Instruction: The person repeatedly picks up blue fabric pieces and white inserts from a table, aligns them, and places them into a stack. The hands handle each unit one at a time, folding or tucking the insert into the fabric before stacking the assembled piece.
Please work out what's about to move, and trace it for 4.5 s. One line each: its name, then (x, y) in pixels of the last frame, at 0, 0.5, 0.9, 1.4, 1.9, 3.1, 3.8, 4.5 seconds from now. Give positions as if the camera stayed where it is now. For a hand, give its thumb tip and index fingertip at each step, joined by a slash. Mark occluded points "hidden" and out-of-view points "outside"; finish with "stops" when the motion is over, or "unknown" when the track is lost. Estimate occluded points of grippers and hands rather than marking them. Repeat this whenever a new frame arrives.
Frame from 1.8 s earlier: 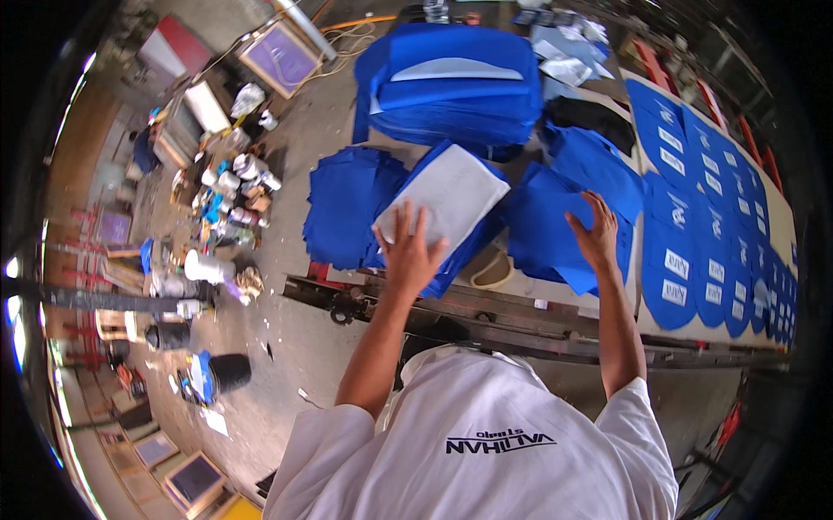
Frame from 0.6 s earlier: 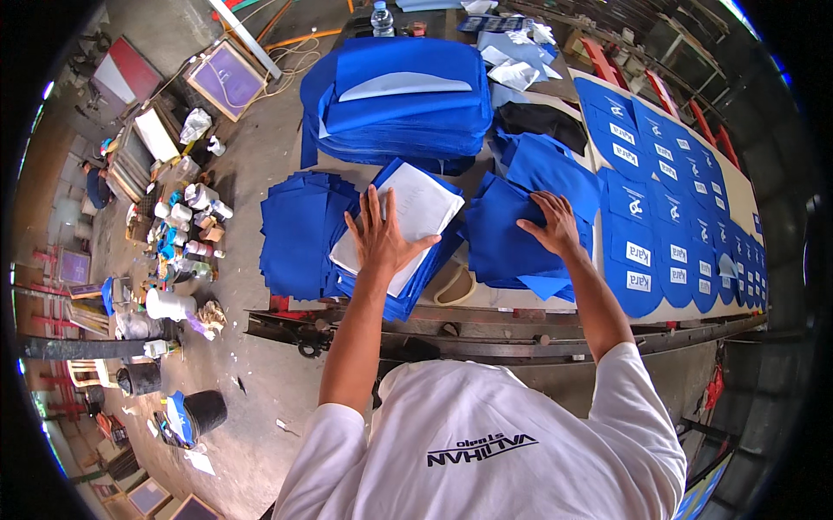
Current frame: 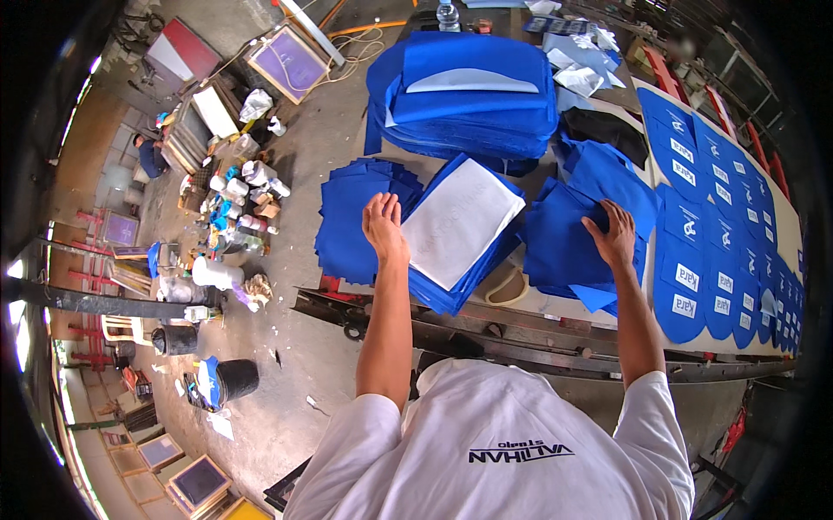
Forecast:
white paper sheet: (459, 221) (459, 221) (459, 221) (459, 221) (459, 221) (442, 234) (623, 148) (623, 134)
left hand: (375, 197)/(377, 191) (468, 211)/(426, 187) (466, 209)/(427, 184) (464, 211)/(428, 188) (455, 213)/(428, 191) (441, 213)/(411, 187) (396, 298)/(382, 283) (424, 253)/(393, 232)
right hand: (585, 220)/(603, 201) (590, 219)/(606, 201) (592, 216)/(607, 199) (591, 218)/(607, 200) (586, 220)/(604, 202) (471, 245)/(473, 240) (630, 156)/(627, 149) (509, 242)/(511, 231)

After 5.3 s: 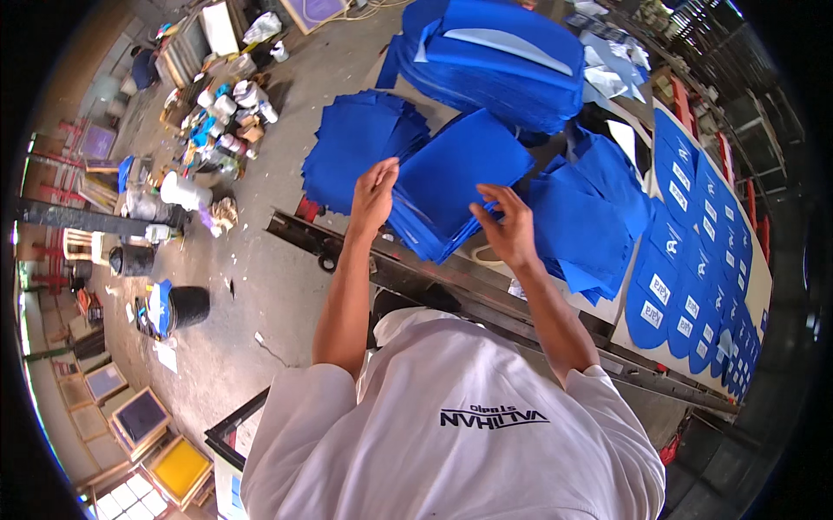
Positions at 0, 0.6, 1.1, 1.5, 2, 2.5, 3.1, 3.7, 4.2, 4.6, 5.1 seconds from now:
stack of blue fabric rectangles: (456, 185) (456, 185) (456, 185) (459, 175) (479, 165) (462, 163) (458, 170) (454, 169) stops
blue fabric piece: (461, 172) (461, 172) (461, 172) (461, 172) (486, 146) (470, 152) (463, 160) (465, 161) (486, 172) (587, 199) (380, 147)
left hand: (395, 168)/(394, 161) (371, 183)/(384, 184) (377, 173)/(388, 177) (385, 176)/(393, 185) (418, 149)/(442, 179) (437, 181)/(448, 194) (424, 188)/(420, 202) (426, 183)/(424, 196) (426, 187)/(412, 197) (413, 168)/(410, 156) (364, 142)/(367, 149)
right hand: (474, 208)/(480, 188) (450, 211)/(462, 192) (440, 216)/(452, 195) (450, 210)/(459, 204) (482, 202)/(485, 202) (442, 196)/(463, 182) (428, 196)/(446, 183) (447, 192)/(451, 194) (496, 205)/(500, 204) (595, 220)/(593, 213) (393, 158)/(399, 144)

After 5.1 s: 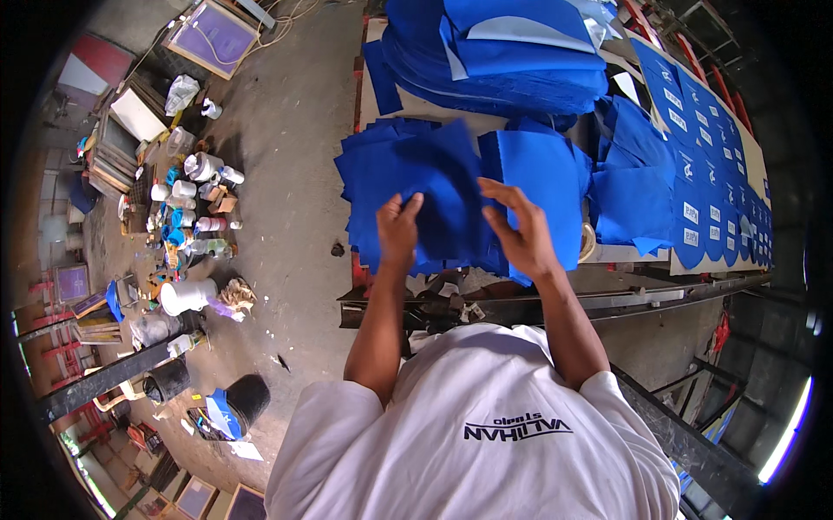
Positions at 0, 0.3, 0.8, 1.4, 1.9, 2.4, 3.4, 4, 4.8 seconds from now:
blue fabric piece: (440, 192) (418, 205) (408, 203) stops
blue fabric piece: (540, 192) (540, 192) (540, 192) (540, 192) (543, 195) (543, 194) (539, 197) (540, 197) (510, 199)
left hand: (420, 193)/(425, 199) (387, 202)/(375, 217) (393, 202)/(376, 209) (500, 243)/(488, 248) (508, 231)/(495, 237) (510, 227)/(493, 239) (507, 225)/(493, 235) (514, 226)/(493, 230) (489, 202)/(494, 203)
right hand: (487, 213)/(487, 195) (535, 236)/(545, 219) (528, 243)/(533, 236) (525, 243)/(530, 235) (527, 248)/(530, 237) (527, 246)/(530, 241) (538, 242)/(543, 235) (556, 233)/(559, 229) (501, 263)/(502, 256)

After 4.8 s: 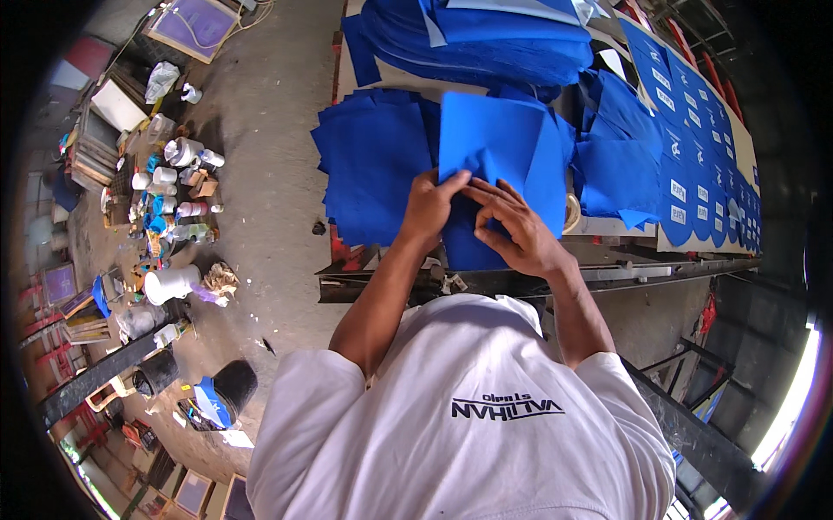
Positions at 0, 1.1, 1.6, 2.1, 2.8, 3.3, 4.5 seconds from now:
blue fabric piece: (489, 162) (405, 169) (399, 165) stops
left hand: (468, 168)/(473, 170) (361, 168)/(340, 163) (368, 181)/(350, 171) (431, 193)/(426, 192) (473, 215)/(471, 219) (479, 216)/(477, 220) (478, 202)/(478, 205)
right hand: (482, 231)/(482, 223) (522, 206)/(527, 200) (505, 249)/(506, 211) (522, 248)/(528, 201) (524, 240)/(530, 211) (511, 221)/(513, 214) (512, 221)/(516, 215)

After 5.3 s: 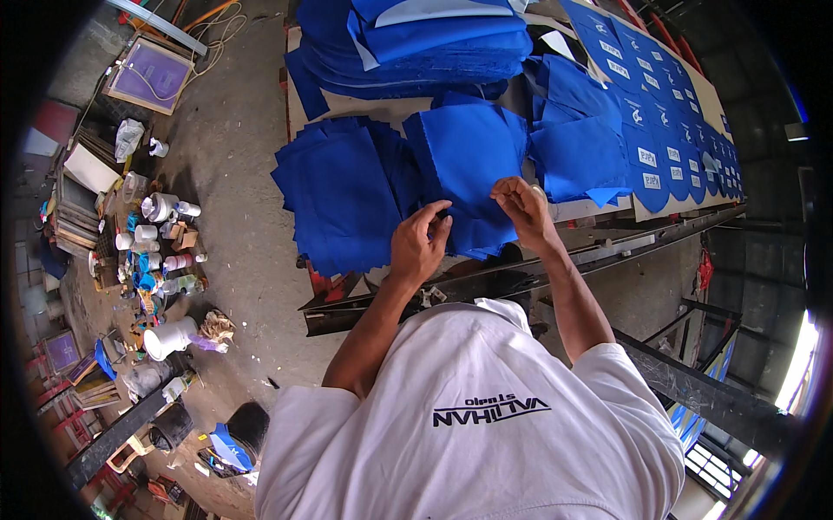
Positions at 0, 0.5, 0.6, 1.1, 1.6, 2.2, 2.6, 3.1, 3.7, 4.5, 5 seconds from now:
blue fabric piece: (474, 172) (474, 168) (473, 169) (482, 161) (532, 138) (411, 198) (363, 198) (351, 189) (345, 179) stops
left hand: (452, 219)/(448, 203) (448, 218)/(439, 201) (448, 219)/(441, 201) (445, 215)/(445, 201) (446, 210)/(444, 203) (398, 192)/(407, 184) (336, 192)/(334, 198) (334, 224)/(320, 220) (420, 216)/(412, 214) (443, 214)/(436, 208) (431, 216)/(425, 212)
right hand: (493, 207)/(497, 194) (482, 224)/(484, 217) (484, 217)/(488, 211) (512, 191)/(508, 191) (582, 164)/(575, 162) (434, 247)/(434, 233) (486, 222)/(490, 199) (489, 227)/(490, 208) (481, 228)/(484, 208) (485, 228)/(487, 221) (472, 257)/(464, 218)

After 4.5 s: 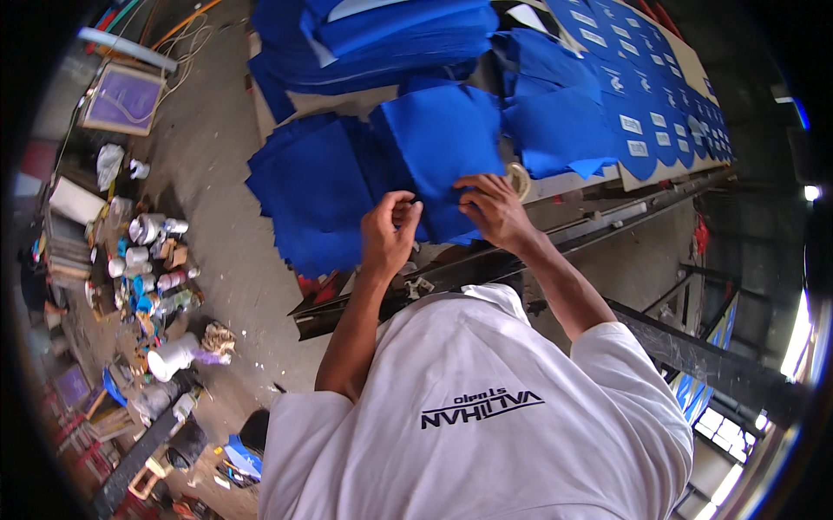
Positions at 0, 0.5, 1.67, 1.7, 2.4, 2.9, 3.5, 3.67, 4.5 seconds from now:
left hand: (418, 203)/(411, 198) (407, 207)/(401, 203) (408, 214)/(403, 211) (409, 215)/(404, 212) (410, 211)/(405, 209) (410, 207)/(405, 205) (401, 205)/(397, 203) (410, 203)/(401, 197) (416, 148)/(418, 112)
right hand: (464, 212)/(466, 205) (455, 243)/(441, 205) (467, 242)/(443, 203) (467, 242)/(444, 203) (470, 238)/(454, 213) (463, 178)/(461, 150) (454, 98)/(457, 82) (445, 104)/(446, 88) (436, 146)/(441, 127)

